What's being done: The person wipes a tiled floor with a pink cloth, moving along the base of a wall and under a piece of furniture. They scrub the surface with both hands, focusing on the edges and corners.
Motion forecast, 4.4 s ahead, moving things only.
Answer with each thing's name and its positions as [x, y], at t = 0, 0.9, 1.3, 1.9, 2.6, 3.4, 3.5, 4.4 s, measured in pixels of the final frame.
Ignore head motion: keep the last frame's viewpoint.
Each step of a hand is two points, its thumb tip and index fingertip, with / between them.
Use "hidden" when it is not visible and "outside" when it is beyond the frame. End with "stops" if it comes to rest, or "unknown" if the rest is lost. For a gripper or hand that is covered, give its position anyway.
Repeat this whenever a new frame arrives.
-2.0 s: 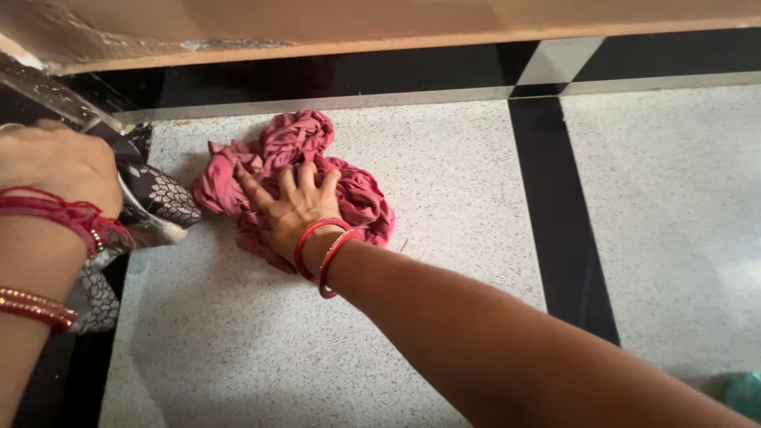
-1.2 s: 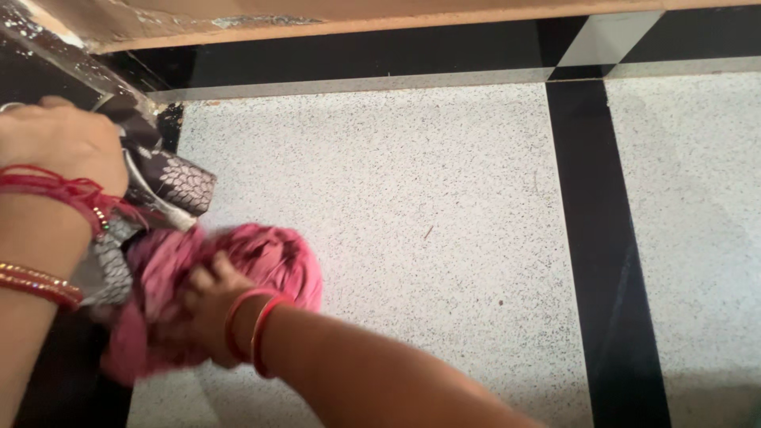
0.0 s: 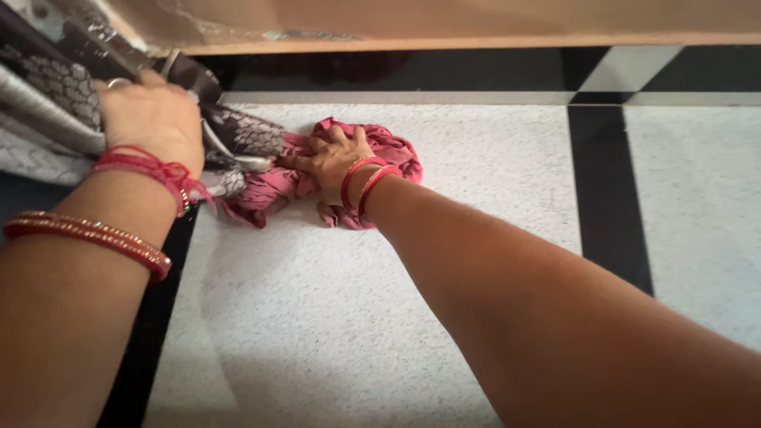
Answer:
pink cloth: [327, 175] [380, 201] [387, 215] [443, 170] [492, 163] [512, 188] [500, 197] [490, 219]
grey and brown floral curtain: [95, 119] [165, 124] [194, 114] [259, 125] stops
left hand: [174, 119]/[160, 100] [224, 117]/[219, 92] [247, 119]/[238, 92] [309, 116]/[301, 114] [368, 126]/[363, 127] [440, 110]/[433, 104] [444, 108]/[436, 107] [441, 116]/[430, 121]
right hand: [320, 212]/[282, 161] [389, 276]/[334, 203] [384, 296]/[339, 221] [411, 223]/[415, 134] [454, 198]/[471, 116] [461, 233]/[482, 156] [447, 226]/[467, 164] [435, 251]/[456, 168]

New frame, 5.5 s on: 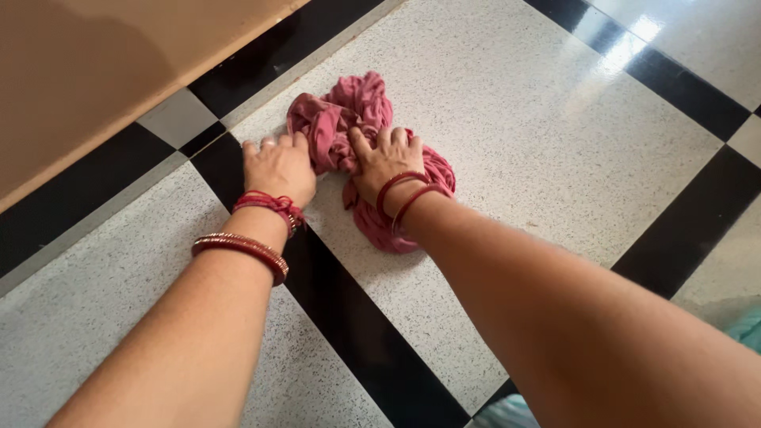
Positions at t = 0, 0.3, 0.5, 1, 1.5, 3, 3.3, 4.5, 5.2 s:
pink cloth: [371, 157] [367, 171] [371, 167] [369, 139] [352, 174] [345, 181] [344, 181] [376, 239] [421, 243]
left hand: [297, 165]/[294, 138] [280, 164]/[285, 136] [286, 156]/[296, 118] [290, 142]/[298, 115] [286, 149]/[281, 153] [256, 178]/[269, 161] [263, 175]/[267, 168] [315, 199]/[307, 209] [298, 214]/[291, 219]
right hand: [345, 164]/[354, 127] [328, 190]/[341, 148] [333, 216]/[337, 145] [341, 202]/[329, 132] [348, 225]/[313, 184] [338, 223]/[310, 192] [337, 217]/[306, 194] [384, 273]/[340, 262] [371, 201]/[352, 195]

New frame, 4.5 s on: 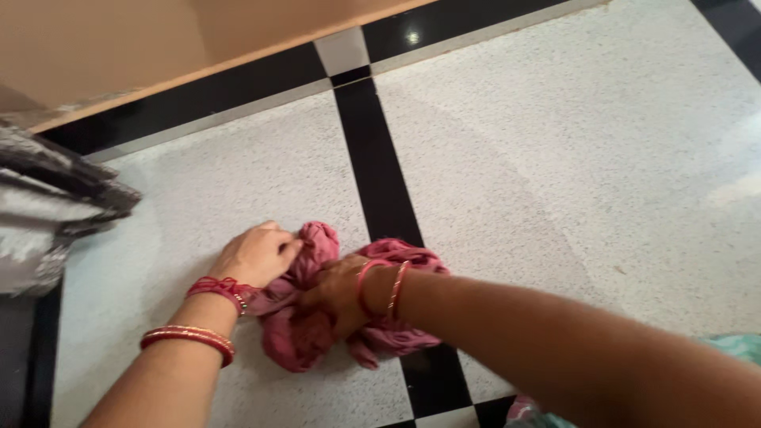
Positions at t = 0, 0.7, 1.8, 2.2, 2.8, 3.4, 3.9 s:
pink cloth: [345, 300] [386, 319] [377, 307] [386, 315] [383, 317] [392, 323] [373, 319]
left hand: [297, 243]/[290, 248] [273, 258]/[268, 258] [270, 240]/[268, 238] [276, 244]/[272, 242] [263, 247]/[257, 249] [280, 252]/[276, 248] [252, 258]/[251, 254]
right hand: [336, 342]/[303, 311] [348, 263]/[335, 247] [301, 267]/[299, 247] [324, 272]/[323, 263] [317, 267]/[313, 263] [354, 288]/[340, 278] [290, 281]/[282, 266]

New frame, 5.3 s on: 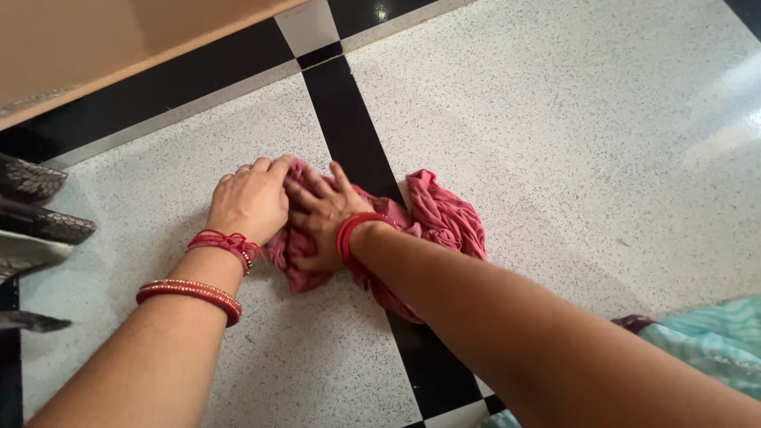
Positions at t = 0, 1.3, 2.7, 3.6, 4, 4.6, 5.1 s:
pink cloth: [375, 235] [437, 167] [416, 231] [399, 218] [429, 222] [391, 224] [376, 230]
left hand: [279, 188]/[285, 162] [274, 206]/[277, 160] [283, 201]/[289, 197] [359, 219]/[332, 193] [404, 254]/[378, 219] [335, 215]/[341, 209] [326, 204]/[329, 200]
right hand: [293, 266]/[283, 210] [402, 118]/[424, 68] [300, 286]/[296, 211] [342, 201]/[352, 141] [388, 175]/[413, 112] [372, 179]/[388, 128] [367, 187]/[387, 133]

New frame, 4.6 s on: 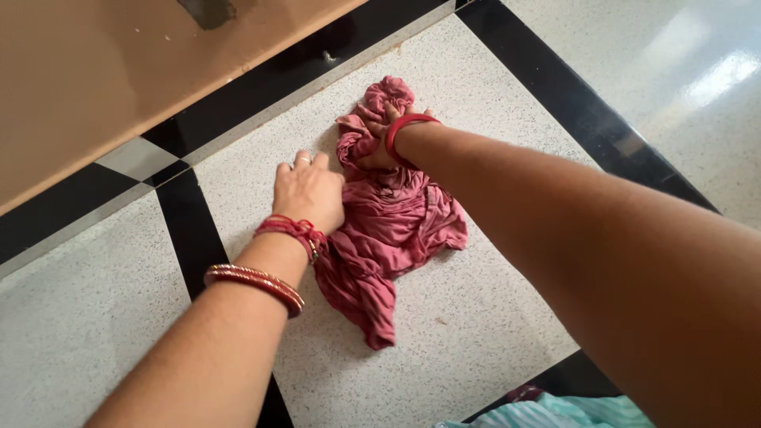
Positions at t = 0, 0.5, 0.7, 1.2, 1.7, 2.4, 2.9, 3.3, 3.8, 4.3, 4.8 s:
pink cloth: [383, 208] [370, 217] [378, 221] [417, 216] [484, 217] [552, 267] [550, 267] [555, 263] [549, 255] [550, 258] [567, 266]
left hand: [327, 204]/[332, 199] [318, 197]/[320, 194] [335, 197]/[336, 197] [386, 179]/[385, 184] [463, 166]/[456, 171] [528, 201]/[535, 198] [527, 192]/[536, 190] [538, 188]/[548, 187] [533, 186]/[547, 184] [520, 194]/[529, 187] [549, 211]/[542, 192]
right hand: [359, 168]/[368, 120] [355, 177]/[368, 123] [364, 184]/[373, 129] [416, 176]/[428, 118] [498, 182]/[516, 125] [634, 249]/[682, 248] [632, 287]/[613, 202] [642, 301]/[614, 239] [629, 297]/[603, 236] [634, 302]/[602, 249] [664, 322]/[645, 255]

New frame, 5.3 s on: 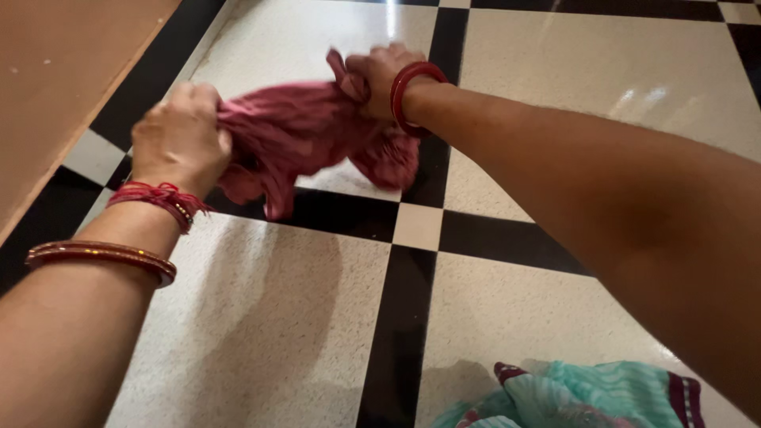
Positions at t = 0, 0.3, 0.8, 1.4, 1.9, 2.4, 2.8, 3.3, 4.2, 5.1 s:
pink cloth: [312, 131] [351, 140] [391, 165] [418, 143] [405, 145] [395, 148] [407, 142] [399, 166] [403, 169] [410, 156]
left hand: [224, 125]/[209, 114] [285, 166]/[282, 160] [344, 190]/[333, 162] [423, 185]/[412, 142] [416, 186]/[406, 149] [409, 181]/[397, 146] [421, 190]/[409, 148] [418, 229]/[407, 177] [425, 236]/[410, 176] [423, 208]/[417, 165]
right hand: [363, 103]/[360, 86] [400, 140]/[399, 100] [414, 191]/[412, 154] [413, 162]/[427, 129] [411, 164]/[417, 134] [405, 163]/[410, 134] [415, 169]/[423, 136] [414, 215]/[415, 169] [425, 227]/[420, 168] [425, 203]/[422, 159]

